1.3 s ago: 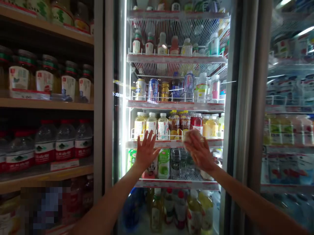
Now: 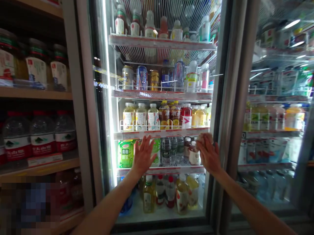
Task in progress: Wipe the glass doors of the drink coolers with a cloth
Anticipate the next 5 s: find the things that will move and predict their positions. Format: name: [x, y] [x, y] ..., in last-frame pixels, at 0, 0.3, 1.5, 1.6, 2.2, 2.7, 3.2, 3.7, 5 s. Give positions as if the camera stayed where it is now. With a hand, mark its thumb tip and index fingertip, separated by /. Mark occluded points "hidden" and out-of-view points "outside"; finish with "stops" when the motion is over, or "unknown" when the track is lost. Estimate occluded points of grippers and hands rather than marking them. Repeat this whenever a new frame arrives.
crumpled beige cloth: [205, 140] [179, 139] [143, 115] [136, 128] [125, 109] [104, 121] [128, 156] [149, 139] [194, 161]
left hand: [156, 153]/[154, 140] [154, 155]/[153, 143] [118, 159]/[115, 146] [117, 159]/[113, 146] [111, 159]/[109, 146] [93, 159]/[86, 145] [108, 158]/[104, 144] [129, 162]/[128, 148] [150, 168]/[146, 154]
right hand: [200, 152]/[195, 143] [179, 148]/[172, 142] [141, 134]/[134, 126] [136, 141]/[128, 133] [120, 125]/[114, 118] [106, 136]/[97, 131] [132, 161]/[120, 158] [148, 158]/[141, 150] [190, 172]/[188, 161]

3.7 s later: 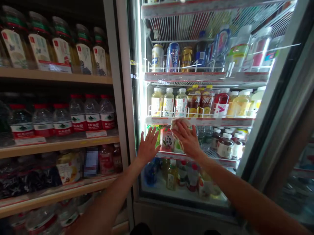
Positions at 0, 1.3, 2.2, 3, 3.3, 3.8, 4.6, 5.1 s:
crumpled beige cloth: [180, 125] [229, 154] [209, 158] [202, 156] [233, 154] [199, 153] [208, 154] [210, 148]
left hand: [160, 145]/[159, 132] [178, 153]/[175, 139] [178, 157]/[175, 143] [177, 159]/[175, 146] [177, 159]/[175, 146] stops
right hand: [178, 143]/[172, 135] [222, 164]/[221, 153] [208, 169]/[204, 159] [203, 167]/[198, 157] [222, 162]/[227, 152] [200, 162]/[195, 153] [206, 164]/[203, 154] [203, 160]/[199, 151]

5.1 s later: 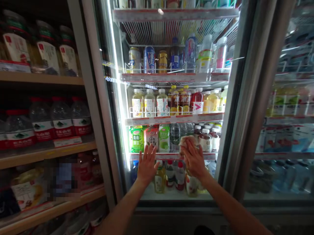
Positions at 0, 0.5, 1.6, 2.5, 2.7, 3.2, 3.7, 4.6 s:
crumpled beige cloth: [188, 143] [185, 139] [155, 129] [140, 137] [157, 138] [185, 117] [216, 142] [174, 144]
left hand: [157, 160]/[156, 148] [183, 146]/[185, 137] [166, 135]/[162, 125] [146, 142]/[143, 132] [161, 144]/[164, 134] [187, 132]/[190, 121] [215, 150]/[224, 145] [172, 152]/[180, 147]
right hand: [183, 155]/[179, 147] [194, 141]/[198, 128] [190, 137]/[193, 126] [189, 137]/[192, 126] [194, 138]/[196, 126] [212, 147]/[216, 136] [235, 155]/[242, 144] [193, 142]/[193, 131]

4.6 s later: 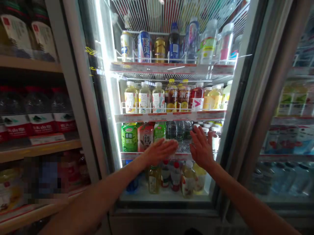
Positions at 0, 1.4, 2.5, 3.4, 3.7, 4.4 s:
crumpled beige cloth: [170, 143] [147, 129] [158, 115] [192, 101] [204, 101] [213, 108]
left hand: [168, 152]/[177, 147] [147, 134]/[148, 123] [156, 123]/[162, 111] [193, 118]/[199, 106] [204, 116]/[212, 105] [209, 117]/[219, 110]
right hand: [191, 142]/[192, 130] [182, 135]/[183, 122] [192, 129]/[194, 115] [217, 130]/[225, 117] [227, 130]/[237, 116] [228, 126]/[237, 112]

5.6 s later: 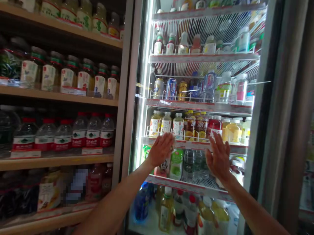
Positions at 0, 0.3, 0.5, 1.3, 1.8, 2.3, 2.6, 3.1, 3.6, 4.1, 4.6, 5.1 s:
crumpled beige cloth: [169, 140] [162, 135] [178, 141] [169, 119] [146, 113] [158, 116] [185, 125] [177, 123] [208, 127] [204, 137] [242, 198] [191, 179]
left hand: [165, 145]/[169, 135] [165, 141]/[164, 130] [179, 149]/[184, 139] [173, 129]/[175, 118] [157, 119]/[153, 109] [165, 122]/[162, 111] [189, 137]/[192, 124] [165, 146]/[157, 131] [164, 145]/[157, 131] [163, 146]/[158, 134] [169, 177]/[167, 165] [152, 187]/[151, 173]
right hand: [208, 149]/[212, 136] [211, 148]/[215, 135] [212, 149]/[215, 136] [214, 148]/[217, 135] [208, 146]/[211, 133] [205, 145]/[209, 132] [197, 143]/[198, 131] [169, 133]/[171, 121] [198, 140]/[197, 129] [209, 145]/[208, 134] [233, 199]/[235, 188] [195, 187]/[185, 180]

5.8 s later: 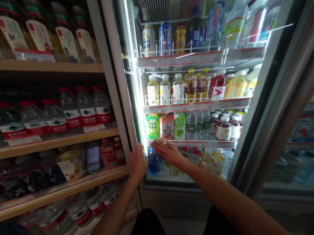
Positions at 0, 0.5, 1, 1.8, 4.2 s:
crumpled beige cloth: [158, 144] [154, 144] [192, 133] [206, 137] hidden
left hand: [145, 157]/[143, 146] [140, 158]/[138, 146] [167, 156]/[168, 143] [172, 153]/[171, 140] [164, 146]/[161, 133]
right hand: [161, 147]/[153, 142] [159, 153]/[151, 149] [192, 147]/[185, 141] [209, 147]/[205, 137] unknown

